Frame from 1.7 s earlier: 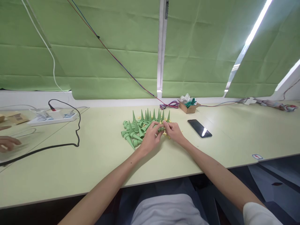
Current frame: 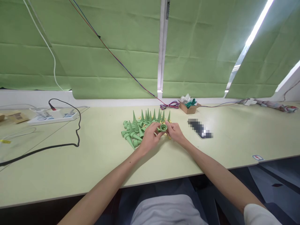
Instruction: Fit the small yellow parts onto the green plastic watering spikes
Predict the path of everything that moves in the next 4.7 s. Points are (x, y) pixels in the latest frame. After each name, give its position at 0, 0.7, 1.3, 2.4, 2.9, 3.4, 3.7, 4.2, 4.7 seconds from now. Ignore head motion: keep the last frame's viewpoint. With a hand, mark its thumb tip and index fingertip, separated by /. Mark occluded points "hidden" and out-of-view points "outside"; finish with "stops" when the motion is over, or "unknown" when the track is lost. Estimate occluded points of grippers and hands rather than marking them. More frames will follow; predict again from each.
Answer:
left hand: (163, 132)/(164, 129) (161, 124)/(158, 129) (165, 126)/(162, 132) (164, 131)/(162, 131) (163, 131)/(164, 131) (161, 125)/(159, 127) (164, 124)/(163, 133) (166, 130)/(163, 127) (164, 129)/(159, 126)

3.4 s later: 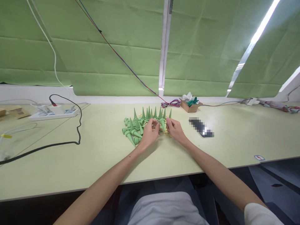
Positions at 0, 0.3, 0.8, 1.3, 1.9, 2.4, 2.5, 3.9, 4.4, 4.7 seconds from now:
left hand: (162, 123)/(160, 125) (165, 122)/(164, 131) (167, 128)/(164, 125) (165, 127)/(160, 124) (162, 118)/(161, 130) (165, 123)/(164, 127) (166, 125)/(163, 125) (163, 121)/(161, 129) (168, 125)/(164, 130) (167, 128)/(164, 126)

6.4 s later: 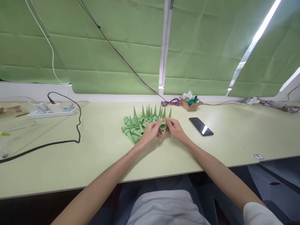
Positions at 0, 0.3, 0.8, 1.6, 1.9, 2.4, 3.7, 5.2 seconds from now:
left hand: (164, 119)/(164, 128) (165, 121)/(162, 129) (167, 126)/(163, 128) (166, 128)/(166, 126) (165, 126)/(163, 121) (162, 119)/(159, 128) (168, 126)/(163, 127) (162, 125)/(160, 125)

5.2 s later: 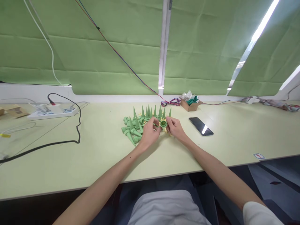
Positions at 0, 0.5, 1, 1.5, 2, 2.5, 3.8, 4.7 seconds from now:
left hand: (162, 126)/(160, 125) (163, 118)/(162, 130) (164, 121)/(161, 128) (166, 124)/(161, 130) (165, 128)/(161, 130) (164, 129)/(166, 128) (167, 122)/(163, 130) (166, 127)/(162, 126)

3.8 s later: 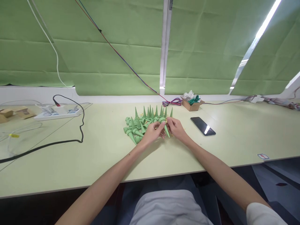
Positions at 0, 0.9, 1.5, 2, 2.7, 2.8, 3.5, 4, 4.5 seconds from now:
green plastic watering spike: (166, 128) (165, 123) (164, 124) (163, 124) (162, 121) (163, 120) (164, 123) (165, 121) (166, 127)
left hand: (168, 121)/(165, 129) (167, 127)/(164, 126) (164, 129)/(165, 123) (161, 117)/(160, 126) (167, 123)/(165, 128) (167, 124)/(165, 127) (165, 127)/(166, 125) (164, 121)/(162, 125) (167, 122)/(166, 129)

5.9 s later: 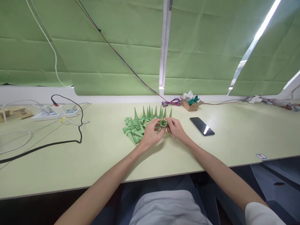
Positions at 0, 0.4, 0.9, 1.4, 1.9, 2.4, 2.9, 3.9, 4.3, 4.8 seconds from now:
green plastic watering spike: (163, 123) (164, 122) (163, 125) (164, 127) (165, 127) (163, 125) (163, 124) (162, 122) (161, 128) (160, 130)
left hand: (165, 129)/(165, 122) (162, 121)/(162, 123) (163, 120)/(164, 128) (164, 123)/(165, 127) (165, 124)/(164, 128) (167, 125)/(164, 130) (167, 126)/(164, 129) (166, 125)/(164, 128) (163, 122)/(162, 130) (163, 124)/(163, 131)
right hand: (166, 117)/(168, 126) (168, 116)/(169, 125) (165, 119)/(168, 127) (165, 120)/(169, 128) (165, 120)/(169, 128) (165, 120)/(169, 128) (165, 120)/(170, 128) (165, 119)/(171, 128) (160, 125)/(169, 131) (158, 127)/(167, 133)

